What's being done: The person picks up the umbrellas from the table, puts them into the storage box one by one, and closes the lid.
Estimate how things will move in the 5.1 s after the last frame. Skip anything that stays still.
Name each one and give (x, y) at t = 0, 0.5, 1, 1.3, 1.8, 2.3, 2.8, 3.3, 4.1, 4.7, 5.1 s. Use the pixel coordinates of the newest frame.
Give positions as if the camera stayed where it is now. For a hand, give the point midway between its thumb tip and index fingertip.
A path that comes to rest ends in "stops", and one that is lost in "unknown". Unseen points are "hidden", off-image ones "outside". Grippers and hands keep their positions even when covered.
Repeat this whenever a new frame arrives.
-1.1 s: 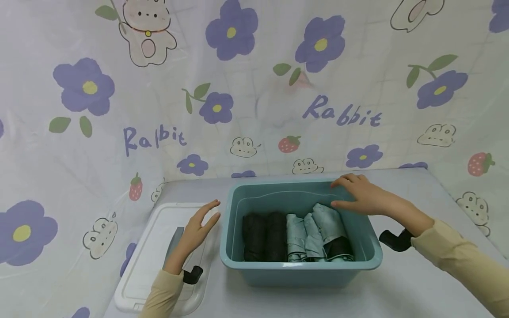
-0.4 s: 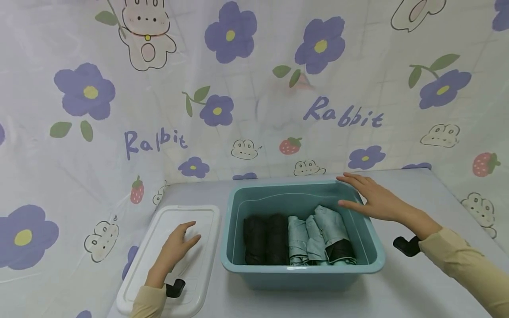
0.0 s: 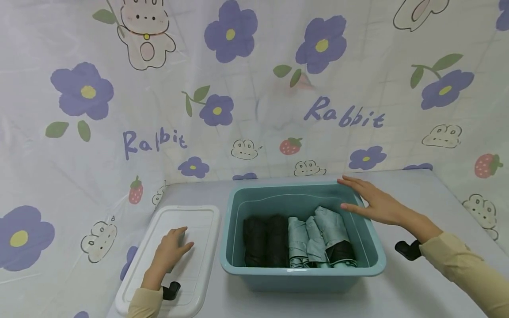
white plastic box lid with gray handle: (172, 254) (172, 254) (172, 253) (171, 252) (166, 247) (159, 240) (162, 236) (164, 236) (179, 233) (195, 229) (207, 227)
left hand: (199, 228) (191, 234) (189, 234) (190, 232) (185, 228) (178, 220) (181, 219) (184, 220) (201, 221) (217, 219) (228, 216)

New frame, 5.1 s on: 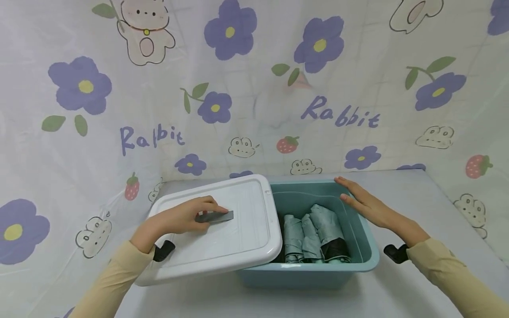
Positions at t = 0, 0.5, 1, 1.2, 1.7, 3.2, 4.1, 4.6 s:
white plastic box lid with gray handle: (204, 223) (220, 221) (236, 220) (246, 220) (269, 218) (291, 218) stops
left hand: (225, 213) (238, 211) (253, 210) (262, 211) (281, 209) (280, 197) (246, 189) (246, 188)

